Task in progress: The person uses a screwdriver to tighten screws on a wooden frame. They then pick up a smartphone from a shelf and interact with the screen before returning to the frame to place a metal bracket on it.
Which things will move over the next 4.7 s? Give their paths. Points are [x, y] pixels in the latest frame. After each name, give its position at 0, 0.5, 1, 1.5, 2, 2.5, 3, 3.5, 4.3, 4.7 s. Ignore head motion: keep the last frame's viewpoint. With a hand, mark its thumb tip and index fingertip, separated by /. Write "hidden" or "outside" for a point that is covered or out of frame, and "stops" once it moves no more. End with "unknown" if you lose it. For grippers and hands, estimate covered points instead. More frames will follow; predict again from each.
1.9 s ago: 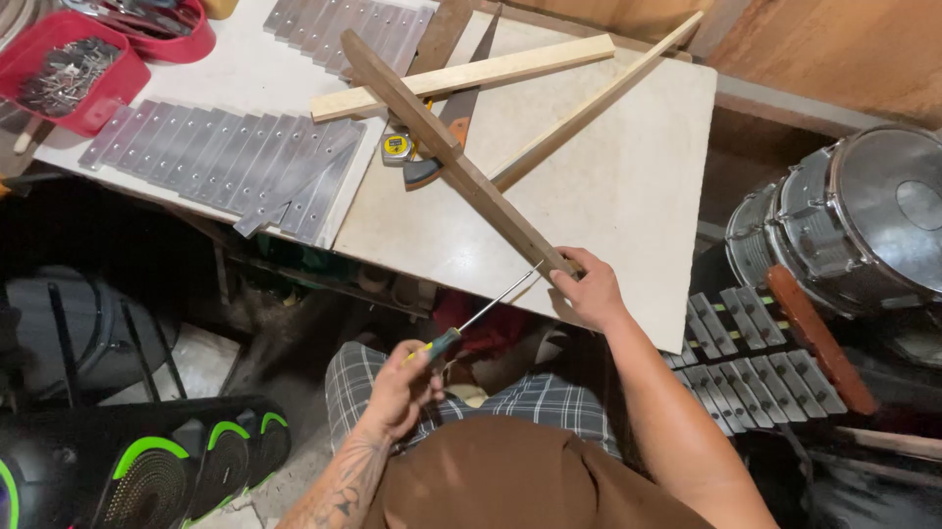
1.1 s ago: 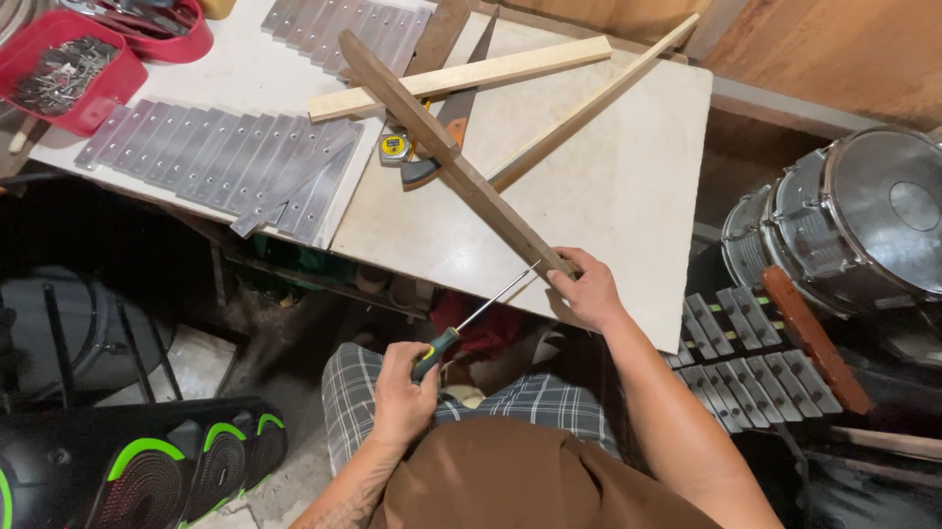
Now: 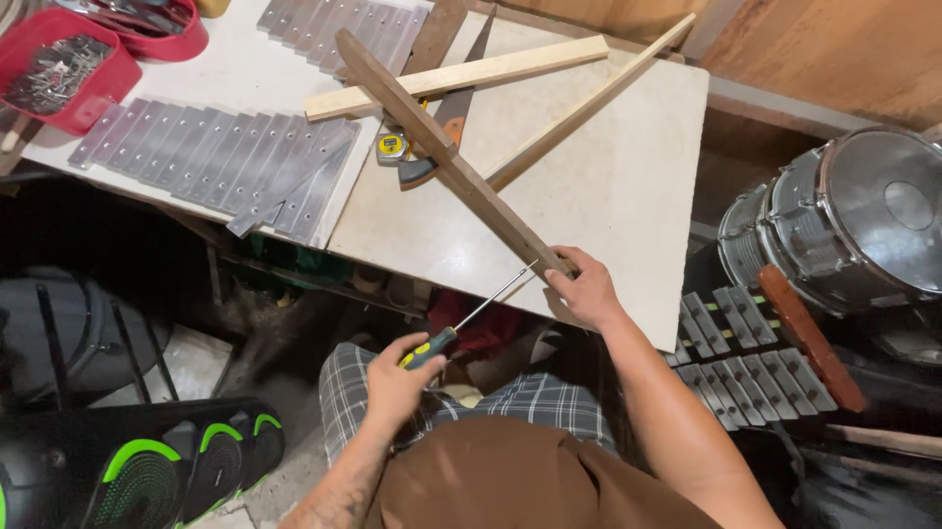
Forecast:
left hand: [444, 363]/[426, 336] [431, 361]/[428, 343] [407, 340]/[435, 377] [433, 362]/[412, 347] [427, 352]/[429, 365] [427, 357]/[424, 335] [428, 348]/[443, 345] [442, 363]/[420, 331] [436, 351]/[434, 339] [423, 340]/[447, 360]

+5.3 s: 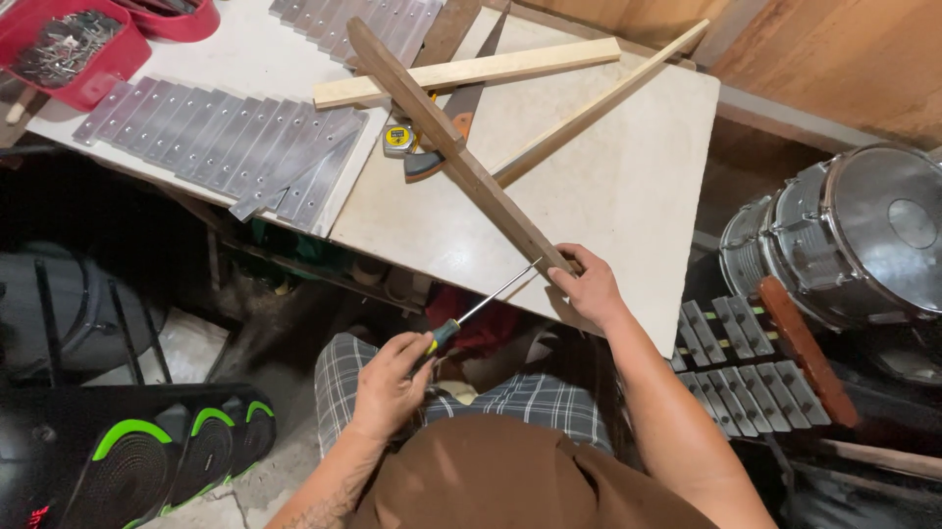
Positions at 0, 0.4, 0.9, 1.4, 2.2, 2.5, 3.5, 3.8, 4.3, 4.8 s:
left hand: [433, 359]/[433, 334] [425, 341]/[448, 368] [432, 344]/[435, 348] [420, 338]/[443, 338] [422, 338]/[452, 341] [439, 346]/[448, 356] [438, 354]/[435, 330] [415, 331]/[438, 335] [446, 352]/[435, 325] [436, 354]/[436, 326]

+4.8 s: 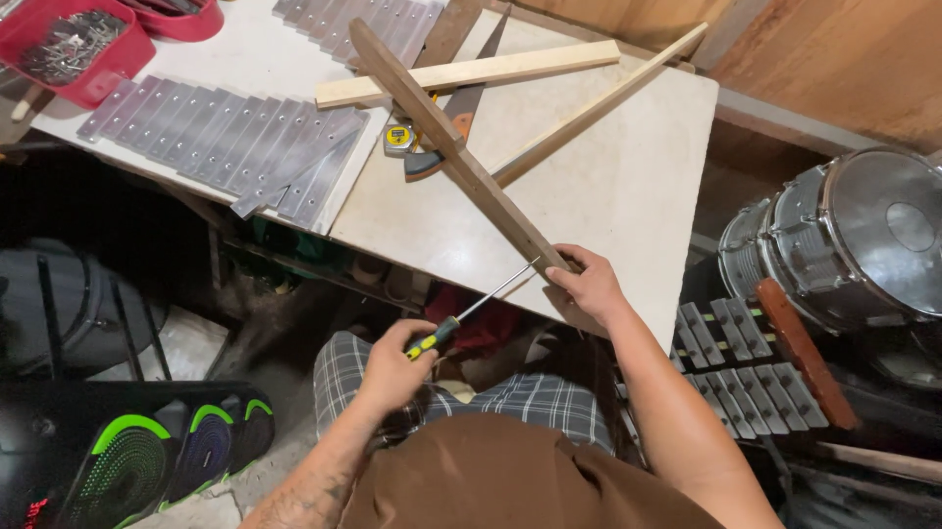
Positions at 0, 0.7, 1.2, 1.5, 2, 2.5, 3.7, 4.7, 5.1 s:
left hand: [435, 353]/[435, 325] [427, 326]/[430, 344] [425, 333]/[430, 323] [425, 332]/[439, 352] [449, 355]/[434, 328] [434, 348]/[437, 323] [421, 325]/[438, 333] [417, 326]/[445, 335] [437, 344]/[435, 318]

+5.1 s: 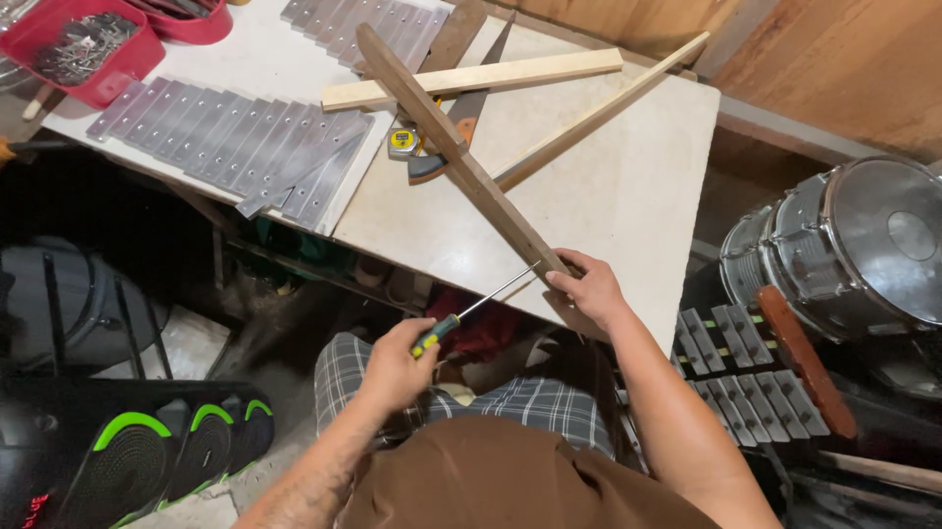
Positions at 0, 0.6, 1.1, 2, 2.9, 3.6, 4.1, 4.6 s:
left hand: [437, 347]/[436, 321] [430, 335]/[436, 344] [438, 348]/[440, 328] [445, 346]/[436, 322] [445, 352]/[438, 324] [442, 343]/[446, 324] [448, 334]/[457, 335] [448, 335]/[448, 315]

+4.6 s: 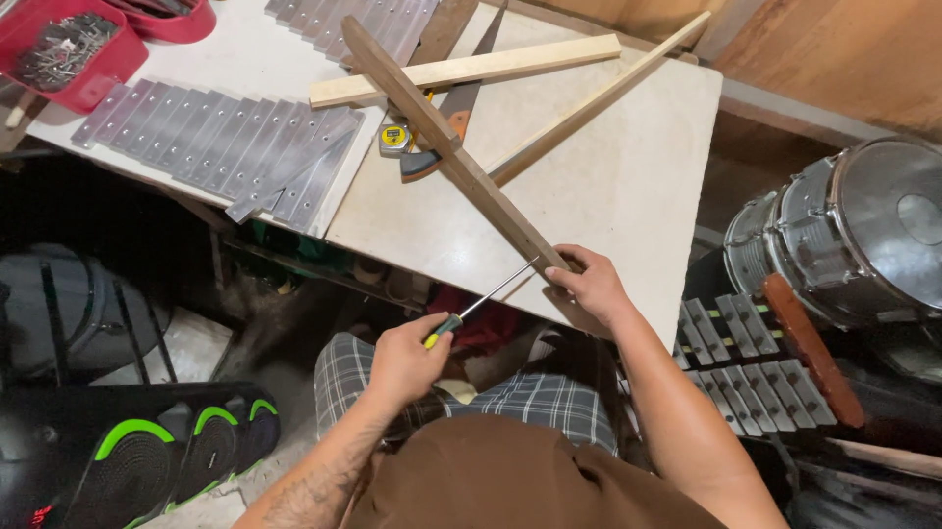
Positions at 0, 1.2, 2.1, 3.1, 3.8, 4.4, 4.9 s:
green and yellow screwdriver: [458, 317] [461, 323] [418, 335] [606, 324] [568, 312] [482, 323] [440, 343]
left hand: [446, 336]/[447, 315] [448, 338]/[449, 323] [417, 359]/[407, 343] [616, 343]/[608, 335] [573, 339]/[575, 326] [492, 347]/[486, 335] [436, 372]/[430, 343]
right hand: [540, 275]/[547, 254] [542, 274]/[547, 250] [530, 277]/[543, 270] [607, 326]/[597, 299] [582, 328]/[586, 310] [501, 354]/[502, 354] [510, 289]/[503, 294]

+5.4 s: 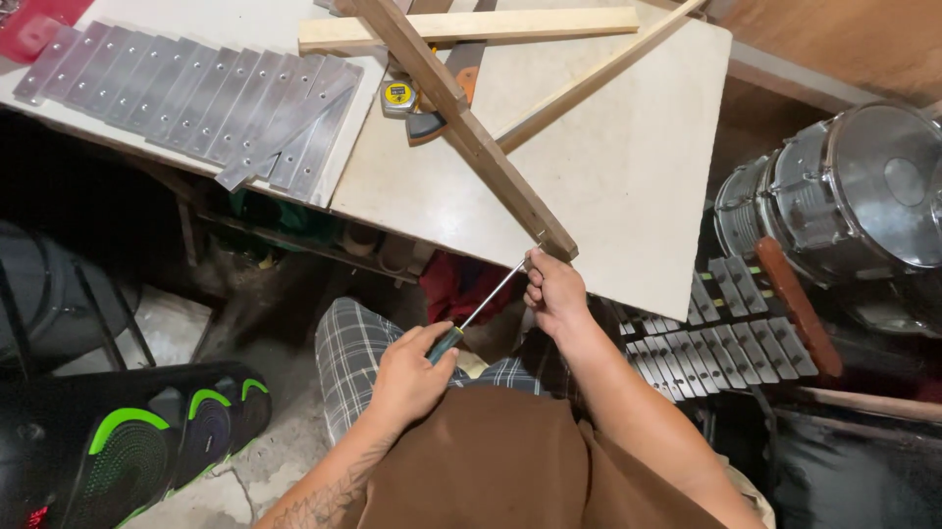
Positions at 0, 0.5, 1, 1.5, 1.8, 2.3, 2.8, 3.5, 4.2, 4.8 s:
green and yellow screwdriver: [461, 329] [459, 332] [460, 333] [460, 322] [459, 318] [459, 315] [455, 313] [455, 310] stops
left hand: [453, 351]/[451, 323] [451, 353]/[450, 325] [453, 356]/[452, 329] [454, 342]/[451, 316] [453, 338]/[450, 312] [451, 336]/[448, 310] [448, 333]/[448, 305] [442, 331]/[443, 309] [446, 323]/[436, 299] [437, 329]/[434, 299]
right hand: [533, 250]/[528, 256] [531, 250]/[526, 255] [529, 252]/[524, 257] [526, 244]/[521, 252] [527, 243]/[521, 252] [565, 255]/[568, 252] [555, 251]/[561, 215] [554, 253]/[565, 214] [539, 245]/[561, 212] [537, 243]/[557, 215]

